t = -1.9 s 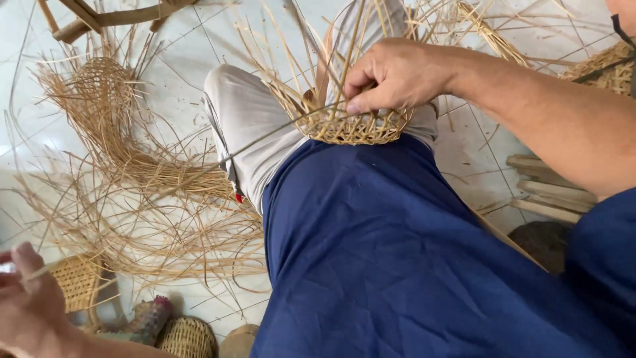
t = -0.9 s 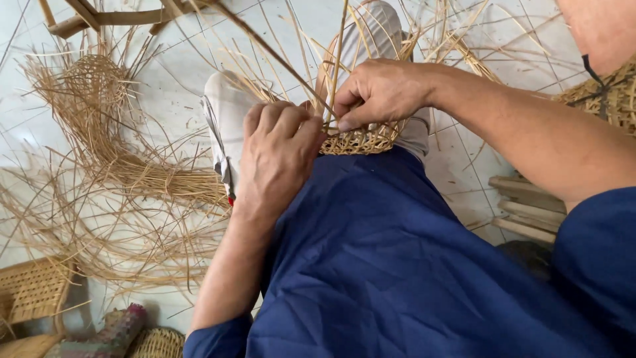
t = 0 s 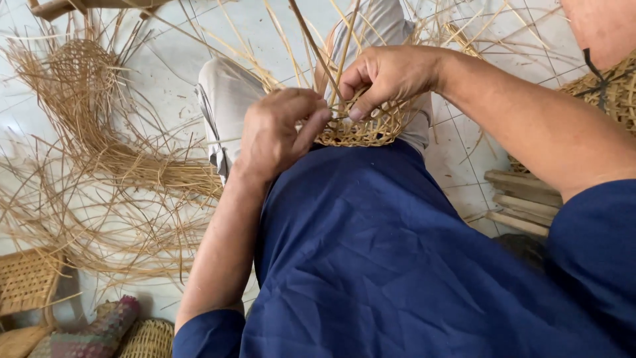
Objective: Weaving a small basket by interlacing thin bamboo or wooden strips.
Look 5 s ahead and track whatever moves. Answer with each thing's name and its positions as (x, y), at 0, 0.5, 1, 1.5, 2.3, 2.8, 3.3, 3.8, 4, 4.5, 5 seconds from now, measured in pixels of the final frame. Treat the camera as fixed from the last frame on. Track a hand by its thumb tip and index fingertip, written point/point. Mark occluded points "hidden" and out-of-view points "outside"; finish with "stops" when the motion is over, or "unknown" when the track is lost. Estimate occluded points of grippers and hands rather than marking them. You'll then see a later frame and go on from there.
small unfinished woven bamboo basket: (360, 121) (356, 124) (354, 121) (354, 120) (357, 117) (354, 122) (348, 119) (356, 101) (337, 73) (350, 41) (344, 31)
left hand: (328, 109)/(325, 109) (327, 105)/(330, 100) (327, 100)/(333, 85) (324, 111)/(336, 97) (324, 109)/(335, 98) (337, 114)/(341, 97) (301, 125)/(295, 103) (316, 131)/(300, 85) (297, 104)/(272, 66) (327, 85)/outside (328, 71)/outside
right hand: (352, 121)/(351, 114) (336, 111)/(365, 115) (337, 100)/(345, 113) (349, 106)/(348, 115) (358, 84)/(354, 88) (368, 106)/(346, 92) (369, 101)/(352, 102) (375, 81)/(364, 71) (378, 50)/(366, 35) (424, 6)/outside (413, 22)/(411, 2)

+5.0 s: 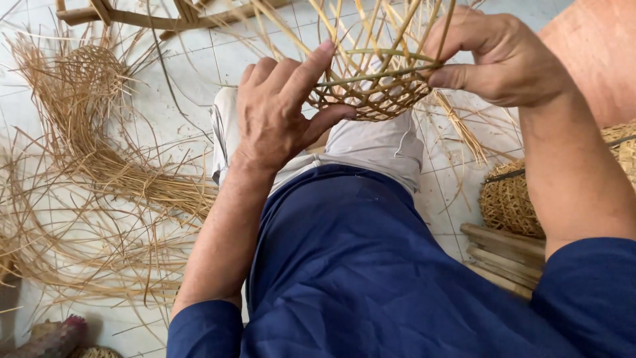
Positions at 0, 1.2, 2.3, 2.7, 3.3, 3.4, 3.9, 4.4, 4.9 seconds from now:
small unfinished woven bamboo basket: (374, 84) (384, 137) (372, 142) (374, 135) (370, 134) (377, 134) (384, 136) (377, 129) (383, 102)
left hand: (355, 112)/(327, 46) (350, 123)/(347, 105) (338, 154)/(358, 135) (283, 126)/(280, 124) (354, 138)/(354, 110) (360, 128)/(361, 107) (362, 128)/(360, 115) (353, 145)/(369, 134) (366, 143)/(370, 133)
right hand: (427, 86)/(428, 72) (418, 156)/(408, 159) (410, 147)/(407, 107) (413, 130)/(407, 116) (397, 132)/(391, 124) (402, 132)/(395, 124) (416, 134)/(411, 118) (396, 147)/(389, 139) (394, 137)/(386, 138)

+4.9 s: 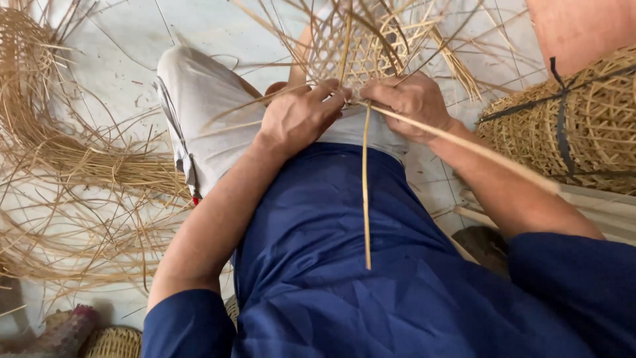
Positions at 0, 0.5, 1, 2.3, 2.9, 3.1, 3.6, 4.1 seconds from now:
small unfinished woven bamboo basket: (358, 55) (357, 58) (361, 59) (342, 85) (359, 97) stops
left hand: (341, 109)/(345, 98) (351, 100)/(341, 99) (325, 146)/(336, 138) (296, 91)/(293, 85) (346, 110)/(348, 86) (351, 113)/(350, 93) (346, 109)/(346, 87) (343, 110)/(339, 94)
right hand: (375, 97)/(365, 100) (367, 95)/(365, 95) (380, 93)/(369, 97) (373, 96)/(370, 93) (388, 74)/(389, 97) (388, 74)/(388, 103) (397, 87)/(380, 69) (380, 86)/(372, 70)

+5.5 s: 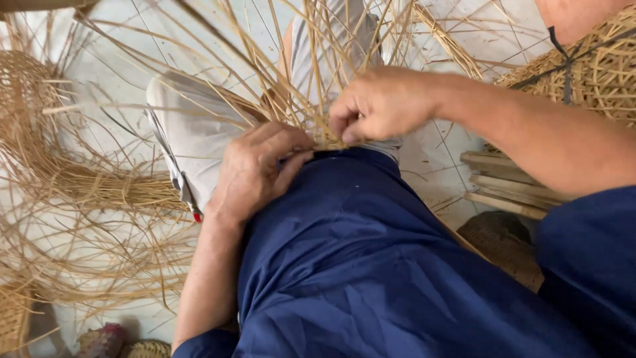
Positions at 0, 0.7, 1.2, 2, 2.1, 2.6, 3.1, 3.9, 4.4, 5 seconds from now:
small unfinished woven bamboo basket: (326, 129) (332, 130) (330, 130) (353, 116) (353, 114) (353, 115) (353, 111) (347, 88) (349, 21) (334, 76)
left hand: (314, 152)/(313, 147) (308, 185)/(311, 186) (278, 150)/(279, 104) (346, 127)/(320, 68) (341, 121)/(317, 69) (334, 129)/(301, 72) (327, 121)/(304, 79) (319, 108)/(296, 57) (314, 111)/outside (316, 150)/(272, 53)
right hand: (347, 144)/(345, 146) (355, 164)/(359, 174) (360, 164)/(363, 171) (409, 109)/(400, 109) (404, 109)/(398, 108) (408, 106)/(399, 108) (419, 100)/(410, 97) (418, 64)/(411, 65) outside (390, 39)/(384, 39)

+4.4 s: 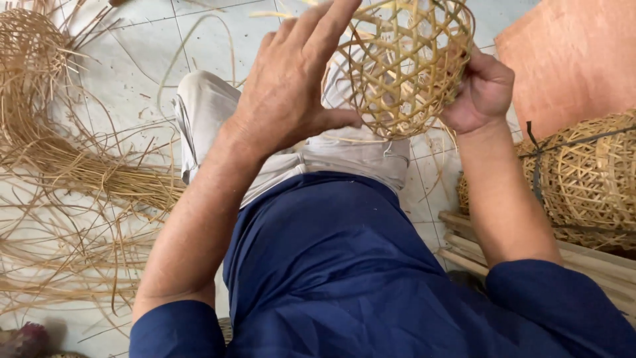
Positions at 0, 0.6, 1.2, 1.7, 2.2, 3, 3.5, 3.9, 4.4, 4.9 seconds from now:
small unfinished woven bamboo basket: (405, 70) (378, 109) (356, 132) (359, 143) (358, 149) (347, 144) (354, 151) (351, 153) (340, 152) (349, 149)
left hand: (361, 132)/outside (343, 169)/(341, 76) (346, 155)/(343, 127) (352, 142)/(350, 122) (347, 148)/(342, 130) (328, 153)/(326, 131) (341, 127)/(340, 123) (325, 175)/(279, 178) (382, 199)/(356, 199) (345, 145)/(337, 142)
right hand: (469, 51)/(455, 46) (427, 93)/(422, 92) (381, 125)/(380, 130) (378, 135)/(368, 136) (376, 141)/(364, 139) (363, 138)/(361, 145) (359, 141)/(357, 149) (356, 147)/(359, 152) (359, 145)/(357, 153) (360, 141)/(355, 150)

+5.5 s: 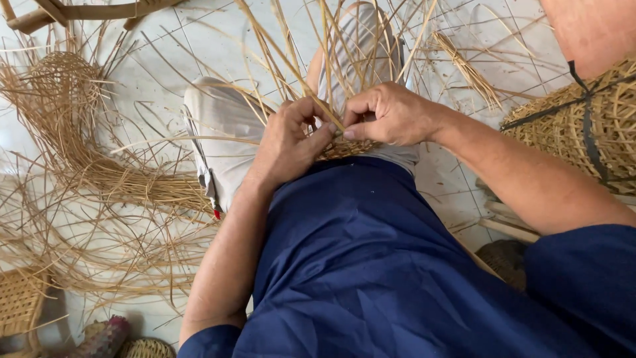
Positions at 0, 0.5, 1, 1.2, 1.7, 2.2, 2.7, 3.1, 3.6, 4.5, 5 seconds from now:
small unfinished woven bamboo basket: (338, 141) (345, 138) (351, 136) (358, 136) (358, 127) (360, 133) (354, 127) (356, 128) (358, 124) (357, 126) (349, 129)
left hand: (337, 126)/(329, 122) (340, 143)/(331, 123) (346, 135)/(341, 122) (351, 141)/(349, 128) (343, 138)/(340, 122) (354, 142)/(348, 126) (346, 132)/(323, 116) (349, 130)/(335, 113) (349, 121)/(336, 104) (350, 135)/(342, 119) (317, 118)/(321, 105)
right hand: (345, 131)/(348, 138) (344, 128)/(350, 135) (348, 122)/(354, 130) (353, 128)/(358, 133) (361, 106)/(352, 106) (361, 133)/(355, 130) (372, 117)/(370, 116) (372, 119)/(374, 121) (429, 84)/(429, 80) (366, 119)/(365, 118) (364, 118)/(364, 120)

